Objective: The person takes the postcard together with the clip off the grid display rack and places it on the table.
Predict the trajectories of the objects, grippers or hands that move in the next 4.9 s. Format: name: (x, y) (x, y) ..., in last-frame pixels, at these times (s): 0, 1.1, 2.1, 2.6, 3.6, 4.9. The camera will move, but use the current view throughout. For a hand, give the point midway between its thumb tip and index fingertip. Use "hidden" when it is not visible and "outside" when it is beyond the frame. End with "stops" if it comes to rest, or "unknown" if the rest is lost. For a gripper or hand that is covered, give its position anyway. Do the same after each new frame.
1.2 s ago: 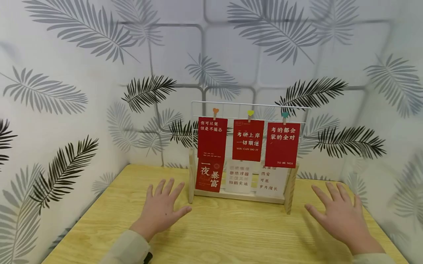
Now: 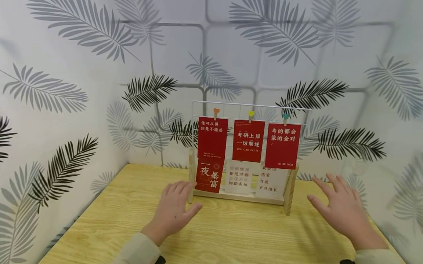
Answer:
left hand: (202, 188) (219, 182) (234, 174) (240, 171) (255, 163) (267, 156)
right hand: (303, 183) (300, 174) (294, 161) (293, 156) (289, 135) (279, 116)

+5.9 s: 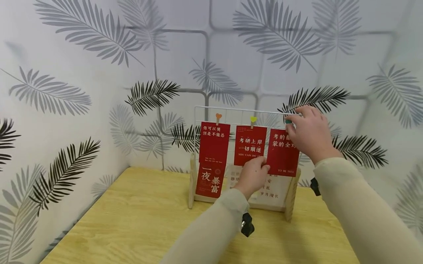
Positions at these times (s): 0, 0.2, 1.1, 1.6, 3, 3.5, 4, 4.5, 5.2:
red postcard reading 考的都会 蒙的全对: (283, 153) (282, 152) (282, 153) (283, 154) (286, 170) (282, 183) (276, 198) (270, 210) (270, 227)
wooden clip with teal heart: (288, 122) (288, 123) (288, 125) (288, 126) (302, 135) (311, 157) (318, 179) (313, 193) (309, 208)
left hand: (266, 164) (266, 163) (264, 161) (265, 162) (267, 178) (263, 190) (256, 202) (252, 212) (252, 225)
right hand: (283, 122) (283, 122) (284, 122) (285, 123) (300, 130) (309, 152) (311, 172) (307, 185) (303, 198)

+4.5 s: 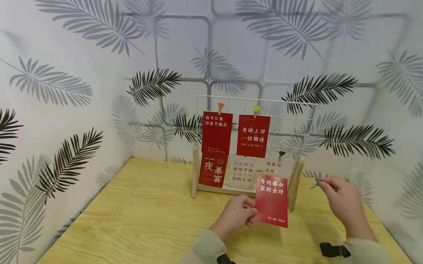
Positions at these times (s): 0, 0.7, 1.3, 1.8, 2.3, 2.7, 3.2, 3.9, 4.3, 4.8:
red postcard reading 考的都会 蒙的全对: (272, 200) (271, 217) (270, 220) (271, 223) (272, 224) (273, 224) (274, 224) (277, 225) stops
wooden clip with teal heart: (316, 184) (311, 198) (314, 209) (312, 214) (313, 218) stops
left hand: (254, 202) (254, 215) (254, 217) (256, 220) (256, 221) (257, 221) (258, 221) (256, 211) (254, 201) (250, 193)
right hand: (310, 176) (305, 189) (307, 198) (306, 203) (305, 207) (305, 207) (304, 204) (301, 192) (297, 184) (290, 182)

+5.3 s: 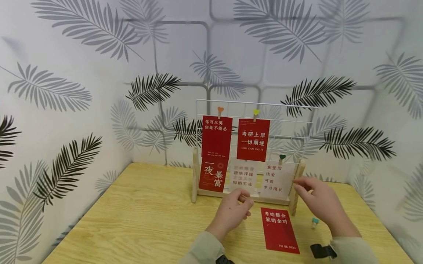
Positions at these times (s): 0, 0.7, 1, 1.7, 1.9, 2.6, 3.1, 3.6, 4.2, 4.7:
left hand: (250, 192) (242, 176) (240, 169) (236, 155) (237, 153) (238, 147) stops
right hand: (287, 178) (282, 160) (278, 152) (268, 130) (266, 127) (256, 116) (254, 113) stops

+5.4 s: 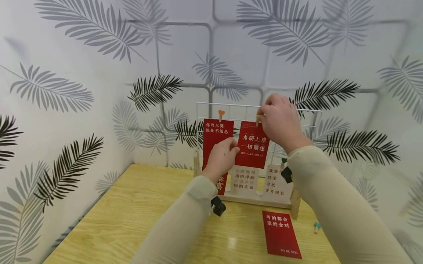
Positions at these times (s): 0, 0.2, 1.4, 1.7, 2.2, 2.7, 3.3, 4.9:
red postcard reading 考研上岸 一切顺遂: (252, 145) (253, 146) (254, 151) (253, 156) (253, 165) (254, 175) (251, 190) (245, 213)
wooden clip with yellow heart: (258, 120) (260, 119) (266, 121) (269, 131) (279, 145) (288, 159) (300, 177) (320, 212)
left hand: (238, 147) (239, 147) (238, 154) (238, 157) (238, 166) (238, 176) (237, 190) (234, 207)
right hand: (257, 117) (257, 116) (265, 120) (268, 130) (278, 142) (286, 156) (296, 172) (312, 202)

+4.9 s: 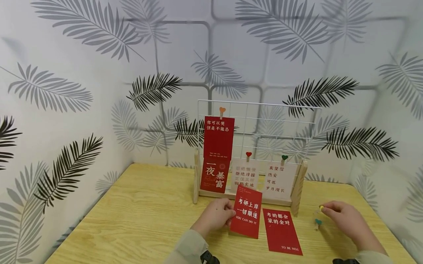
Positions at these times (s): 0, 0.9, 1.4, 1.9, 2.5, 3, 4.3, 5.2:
red postcard reading 考研上岸 一切顺遂: (246, 211) (247, 220) (248, 225) (249, 228) stops
wooden clip with yellow heart: (321, 209) (328, 221) (327, 224) (326, 227) (325, 228) (325, 228) (325, 228) hidden
left hand: (234, 206) (235, 212) (235, 217) (235, 218) (235, 214) (236, 209) (217, 177) (210, 160)
right hand: (312, 200) (320, 212) unknown

